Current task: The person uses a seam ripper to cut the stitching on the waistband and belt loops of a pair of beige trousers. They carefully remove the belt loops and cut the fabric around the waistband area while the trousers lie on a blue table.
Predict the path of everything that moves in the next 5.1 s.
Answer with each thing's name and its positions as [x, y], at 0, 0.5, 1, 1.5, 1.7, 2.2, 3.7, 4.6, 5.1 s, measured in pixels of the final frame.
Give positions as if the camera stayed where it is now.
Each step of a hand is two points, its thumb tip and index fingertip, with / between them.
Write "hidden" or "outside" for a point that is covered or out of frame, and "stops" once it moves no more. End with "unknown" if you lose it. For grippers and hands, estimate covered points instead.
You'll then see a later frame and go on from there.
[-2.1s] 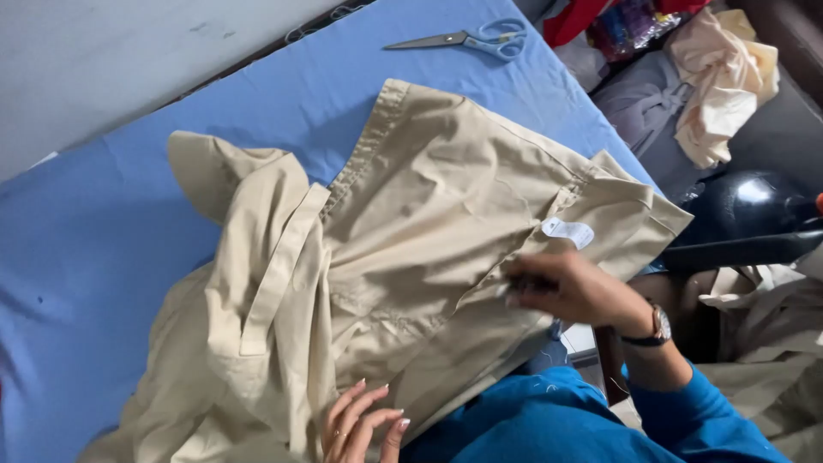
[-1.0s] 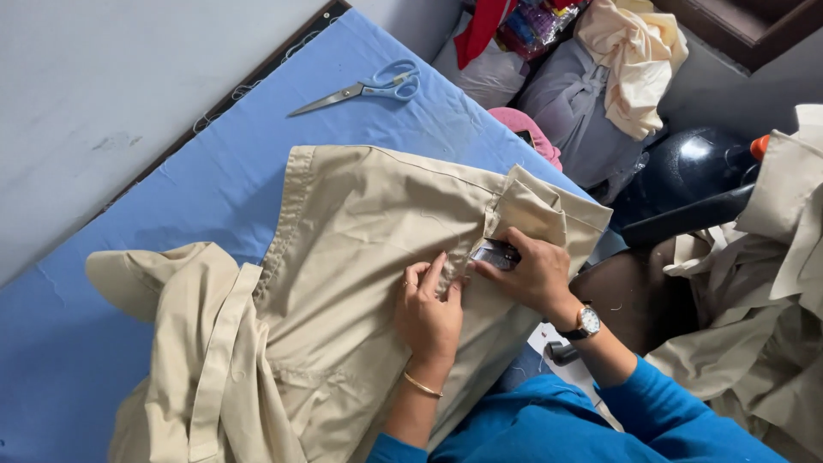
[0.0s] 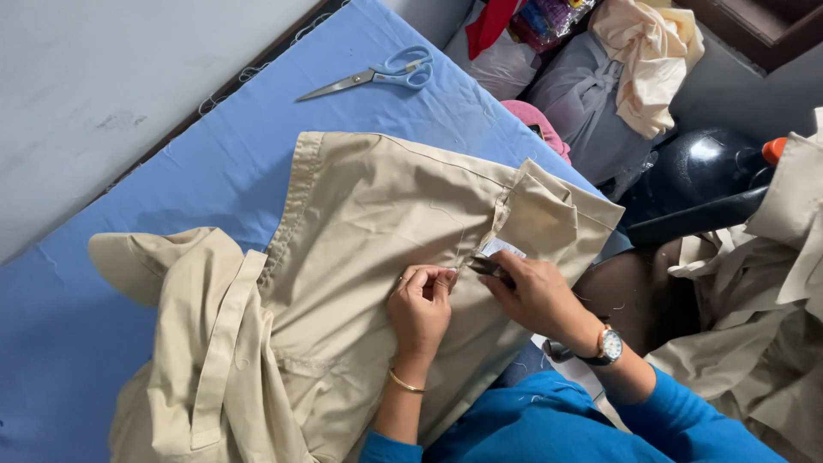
beige garment: [345, 309] [343, 307] [343, 307] [342, 310] [343, 309] [347, 301] [341, 290] [341, 282] [344, 283]
black thread snips with blue cord: [486, 266] [471, 273] [466, 276] [474, 291] [530, 276] [527, 184] [576, 166] [504, 168] [492, 180]
left hand: [448, 267]/[445, 279] [455, 270]/[448, 281] [456, 270]/[449, 283] [407, 269]/[426, 285] [444, 284]/[447, 299] [489, 255]/[466, 230] [476, 195]/[461, 179] [479, 183]/[446, 164] [447, 173]/[446, 182]
right hand: [485, 282]/[490, 267] [470, 287]/[480, 276] [472, 286]/[477, 287] [478, 300]/[488, 293] [499, 286]/[506, 285] [495, 191]/[497, 167] [551, 161]/[559, 158] [490, 171]/[488, 169] [474, 187]/[492, 173]

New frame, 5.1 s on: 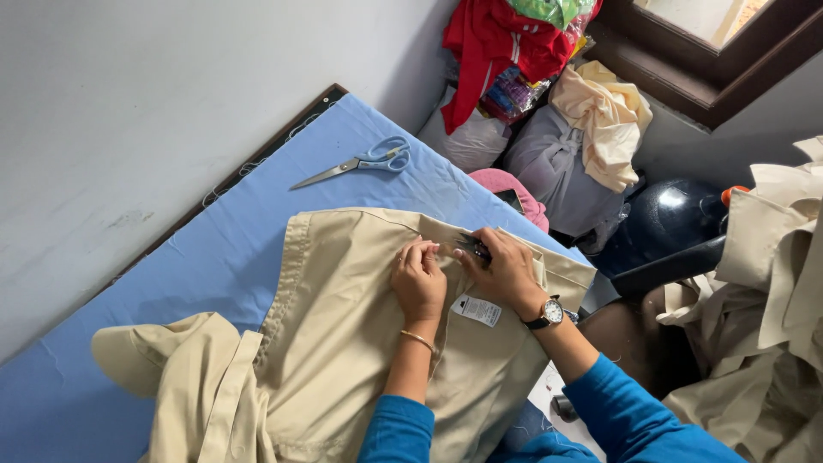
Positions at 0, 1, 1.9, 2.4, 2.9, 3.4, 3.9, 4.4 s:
black thread snips with blue cord: [473, 247] hidden [524, 250] [530, 253] [529, 249] [484, 245] stops
left hand: [433, 243]/[433, 250] [438, 246]/[441, 262] [495, 257]/[483, 238] [473, 249]/[470, 246] [463, 249]/[463, 252] [468, 249]/[465, 253] [471, 252]/[467, 257] [463, 252]/[465, 258]
right hand: [458, 255]/[473, 240] [501, 217]/[497, 225] [509, 256]/[519, 242] [510, 258]/[522, 255] [514, 252]/[523, 248] [486, 253]/[500, 248] stops

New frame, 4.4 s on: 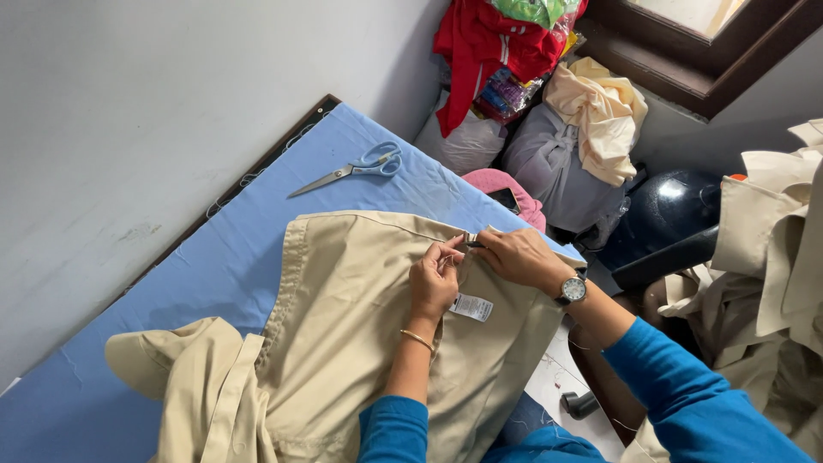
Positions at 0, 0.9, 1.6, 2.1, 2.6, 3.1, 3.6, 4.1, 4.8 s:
beige garment: [345, 355] [348, 390] [351, 402] [341, 412] [342, 401] [347, 400] [346, 395] [339, 395] [333, 408]
black thread snips with blue cord: [476, 243] [540, 197] [267, 334] [219, 312] [425, 355] [496, 319] [520, 269] outside hidden
left hand: [456, 252]/[458, 258] [533, 413]/[536, 396] outside outside outside outside outside outside outside
right hand: [476, 253]/[491, 248] [530, 187]/[524, 211] [261, 348]/[231, 341] [227, 322]/[194, 338] [419, 373]/[402, 352] [474, 332]/[471, 302] [489, 274]/[509, 269] [393, 462]/[376, 451] [654, 344]/[676, 355]

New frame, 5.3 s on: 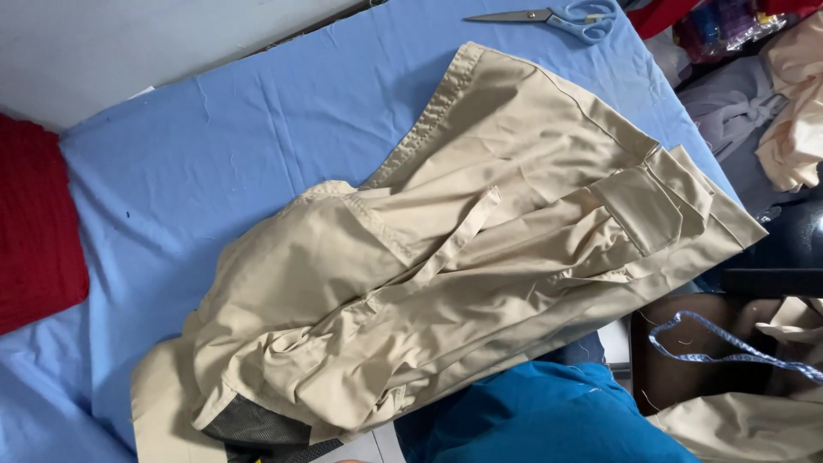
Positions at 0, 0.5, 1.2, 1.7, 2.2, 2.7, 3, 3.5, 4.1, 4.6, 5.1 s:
black thread snips with blue cord: hidden hidden [511, 283] [476, 322] [472, 334] [470, 337] [470, 337] [474, 338] [484, 322] [502, 308] [527, 377]

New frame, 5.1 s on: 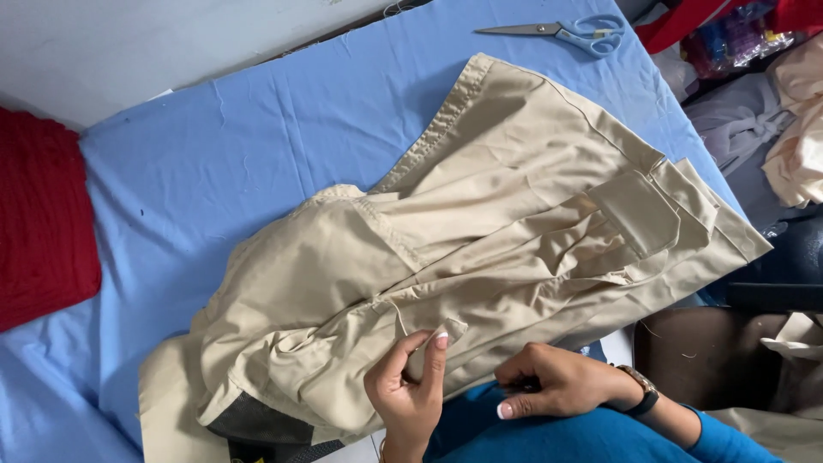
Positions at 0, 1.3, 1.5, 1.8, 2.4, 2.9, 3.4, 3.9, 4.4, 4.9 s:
black thread snips with blue cord: [525, 382] [484, 338] [482, 339] [479, 338] [468, 279] [432, 302] [440, 280] [442, 296] [447, 301] [441, 317]
left hand: [440, 339]/[439, 342] [452, 345]/[452, 341] [454, 346]/[452, 342] [455, 347]/[454, 346] [399, 342]/[386, 324] [374, 324]/[378, 324] [398, 326]/[399, 318] [393, 321]/[395, 319] [394, 325]/[405, 321] [403, 323]/[404, 323]
right hand: [497, 409]/[529, 391] [481, 351]/[482, 362] [482, 349]/[483, 362] [483, 344]/[488, 360] [440, 290]/[452, 281] [409, 316]/[414, 322] [418, 293]/[418, 301] [418, 305]/[432, 295] [430, 316]/[431, 304] [423, 329]/[438, 320]

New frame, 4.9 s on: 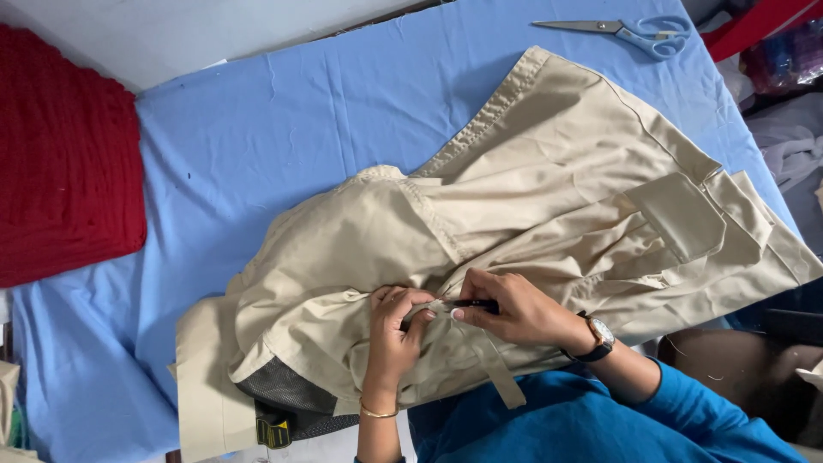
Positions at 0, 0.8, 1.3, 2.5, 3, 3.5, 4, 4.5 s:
black thread snips with blue cord: [473, 305] [470, 302] [470, 300] [456, 308] stops

